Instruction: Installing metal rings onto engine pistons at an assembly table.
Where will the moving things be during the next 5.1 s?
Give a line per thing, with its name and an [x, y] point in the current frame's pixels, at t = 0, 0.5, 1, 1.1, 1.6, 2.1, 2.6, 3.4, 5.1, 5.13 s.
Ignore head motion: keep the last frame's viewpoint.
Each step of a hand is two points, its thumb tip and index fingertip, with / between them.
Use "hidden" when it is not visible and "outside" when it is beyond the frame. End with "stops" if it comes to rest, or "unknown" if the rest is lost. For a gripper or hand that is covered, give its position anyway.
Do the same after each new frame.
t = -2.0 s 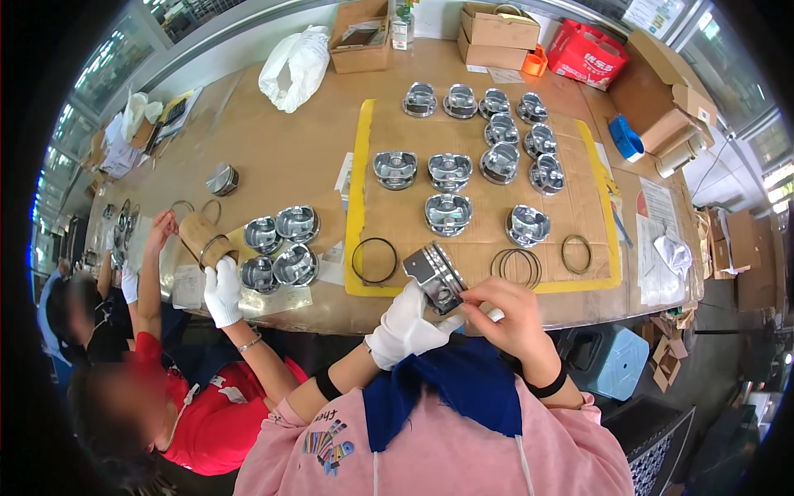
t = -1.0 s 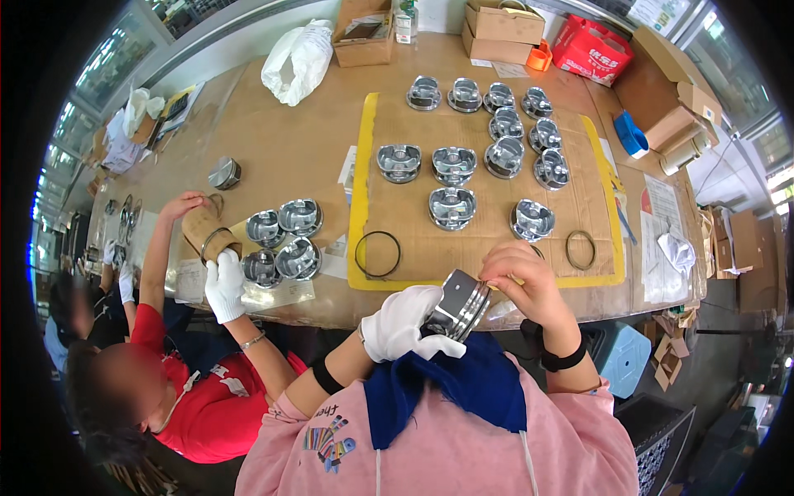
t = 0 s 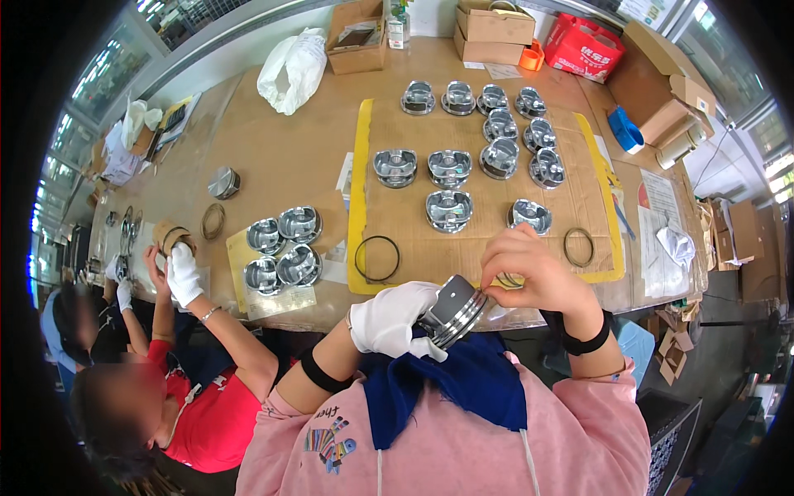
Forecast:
silver engine piston: [453, 311] [454, 313] [438, 271] [414, 237] [254, 190] [254, 181] stops
silver engine piston: [448, 210] [448, 210] [448, 210] [448, 210] [448, 210] [443, 213] [439, 274] [423, 269] stops
thin brass-colored ring: hidden hidden hidden hidden hidden hidden hidden [571, 248] [588, 226] [600, 205]
left hand: [442, 361]/[452, 319] [440, 363]/[455, 316] [446, 314]/[437, 272] [424, 262]/[406, 235] [250, 185]/[254, 197] [362, 199]/[357, 180] [410, 253]/[435, 259] [405, 248]/[429, 245] stops
right hand: [493, 293]/[494, 285] [493, 295]/[494, 288] [480, 279]/[471, 248] [484, 271]/[478, 239] [508, 262]/[508, 240] [449, 232]/[439, 222] [508, 253]/[512, 238] [588, 247]/[591, 248] [598, 226]/[603, 228] [597, 225]/[603, 226]

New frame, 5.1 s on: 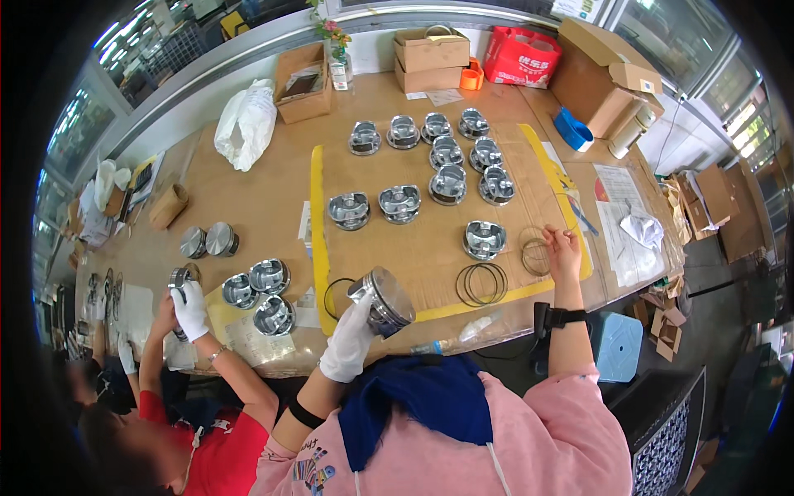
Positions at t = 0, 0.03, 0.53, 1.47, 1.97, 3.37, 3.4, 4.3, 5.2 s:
silver engine piston: [382, 303] [382, 302] [370, 278] [387, 298] [383, 302] [397, 326] [397, 326] [384, 317] [385, 314]
thin brass-colored ring: [546, 233] [554, 210] [435, 300] [400, 288] [403, 296] [419, 325] [419, 324] hidden hidden
left hand: [363, 294]/[383, 283] [366, 294]/[385, 286] [411, 303]/[400, 276] [425, 337]/[414, 310] [424, 335]/[409, 316] [426, 367]/[420, 318] [426, 367]/[420, 317] [414, 345]/[401, 326] [407, 334]/[398, 324]
right hand: [555, 231]/[561, 231] [554, 230]/[560, 229] [468, 289]/[470, 285] [427, 324]/[414, 307] [427, 332]/[426, 316] [424, 290]/[418, 283] [424, 291]/[418, 284] [491, 268]/[495, 260] [492, 282]/[492, 287]

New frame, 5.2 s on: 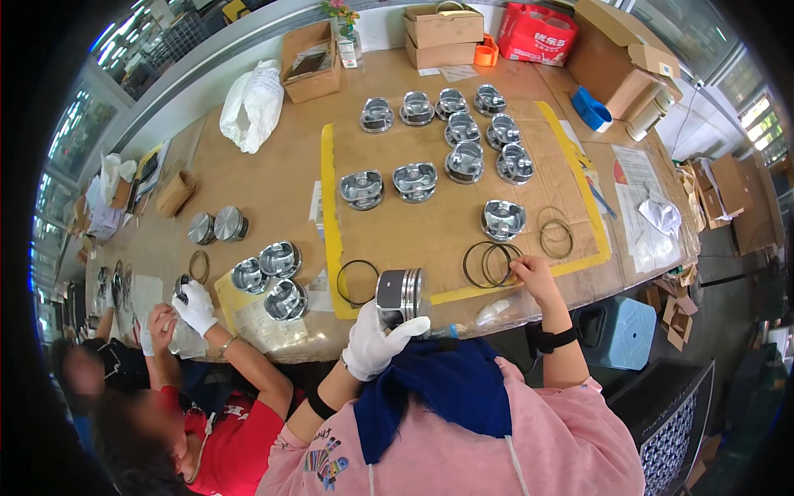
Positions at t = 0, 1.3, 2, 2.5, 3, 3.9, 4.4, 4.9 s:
silver engine piston: [402, 299] [417, 311] [408, 284] [408, 284] [404, 288] [427, 320] [433, 323] [411, 307]
thin dark metal ring: [501, 264] [417, 278] [417, 274] [416, 274] [416, 284] [444, 321] [449, 324] hidden
left hand: [425, 319]/[415, 308] [439, 354]/[430, 314] [443, 335]/[424, 295] [441, 336]/[425, 298] [436, 326]/[421, 304] [445, 365]/[433, 331] [449, 366]/[437, 334] [434, 340]/[419, 324]
right hand: [511, 264]/[510, 269] [456, 285]/[436, 274] [451, 314]/[440, 303] [447, 314]/[436, 305] [446, 315]/[445, 302] [451, 287]/[449, 281] [456, 292]/[454, 287] [502, 263]/[509, 261]

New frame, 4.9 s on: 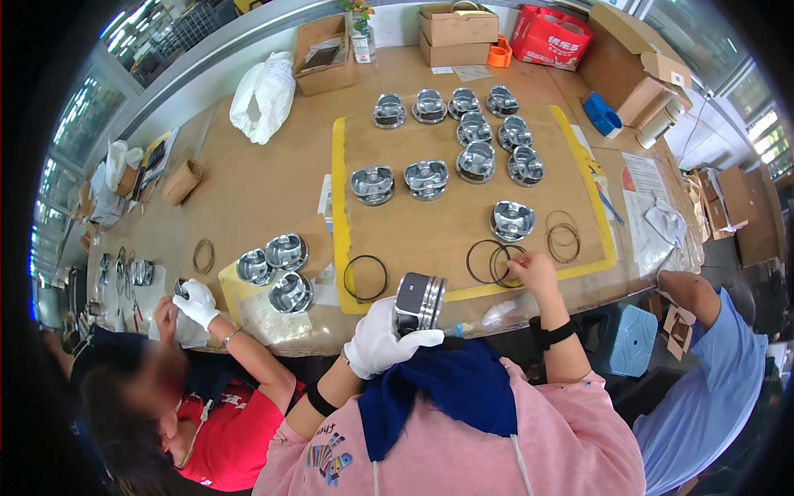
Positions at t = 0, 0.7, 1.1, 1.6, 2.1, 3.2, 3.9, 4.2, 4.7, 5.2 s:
silver engine piston: [419, 304] [416, 297] [414, 297] [407, 292] [403, 286] [407, 287] [418, 302] [413, 303] [428, 326] [426, 326]
thin dark metal ring: [509, 265] [510, 266] [509, 265] [509, 265] [503, 263] [426, 274] [440, 297] [439, 299] [452, 330] [451, 331]
left hand: [442, 338]/[426, 321] [436, 329]/[419, 314] [435, 328]/[418, 315] [433, 320]/[420, 307] [429, 316]/[416, 298] [446, 332]/[432, 288] [452, 333]/[434, 317] [449, 338]/[432, 322] [444, 373]/[438, 334] [446, 374]/[443, 329]
right hand: [509, 264]/[516, 262] [503, 269]/[506, 271] [506, 260]/[504, 265] [508, 259]/[507, 260] [515, 255]/[515, 255] [464, 315]/[449, 303] [458, 287]/[459, 271] [461, 279]/[462, 271] [465, 297]/[465, 290] [471, 317]/[462, 299]

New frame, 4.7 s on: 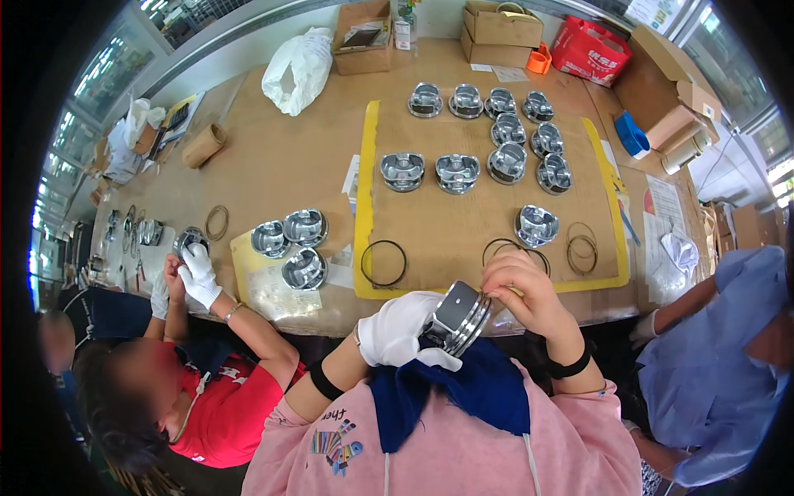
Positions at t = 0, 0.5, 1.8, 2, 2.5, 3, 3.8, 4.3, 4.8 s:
silver engine piston: [458, 319] [456, 319] [449, 325] [427, 299] [251, 180] [242, 173] [232, 181] stops
thin brass-colored ring: hidden hidden hidden hidden hidden hidden [579, 244] [581, 242] [505, 281]
left hand: [458, 369]/[456, 329] [461, 370]/[461, 324] [439, 376]/[457, 322] [453, 361]/[456, 303] [245, 174]/[250, 178] [247, 176]/[247, 177] [358, 293]/[347, 272] [392, 273]/[380, 247] [497, 267]/[492, 274]
right hand: [489, 295]/[490, 288] [493, 316]/[487, 297] [492, 303]/[490, 295] [483, 300]/[472, 273] [501, 273]/[496, 246] [506, 277]/[510, 264] [573, 260]/[576, 255] [600, 242]/[598, 240] [527, 286]/[526, 275]

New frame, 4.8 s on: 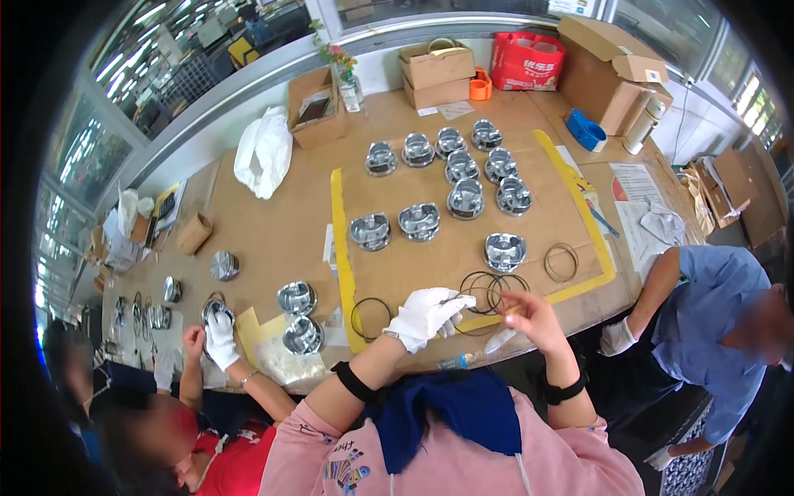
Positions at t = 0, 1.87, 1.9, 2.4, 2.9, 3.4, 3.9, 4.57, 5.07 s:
silver engine piston: [504, 252] [428, 313] [429, 314] [426, 323] [432, 342] [439, 347] [418, 337] [411, 331] [427, 339]
thin brass-colored ring: [481, 311] [435, 306] [435, 306] [437, 319] [447, 340] [453, 349] hidden hidden hidden
thin dark metal ring: hidden hidden hidden hidden hidden hidden [507, 294] [506, 294] [458, 294]
left hand: [469, 301]/[469, 308] [450, 357]/[437, 317] [451, 357]/[438, 317] [460, 345]/[439, 333] [456, 378]/[445, 350] [456, 387]/[451, 351] [442, 363]/[428, 347] [437, 350]/[423, 338] [450, 372]/[432, 349]
right hand: [504, 311]/[502, 300] [465, 336]/[453, 324] [465, 336]/[454, 324] [459, 356]/[456, 341] [460, 309]/[459, 301] [467, 317]/[454, 315] [512, 279]/[516, 274] [511, 286]/[511, 288] [477, 306]/[464, 291]

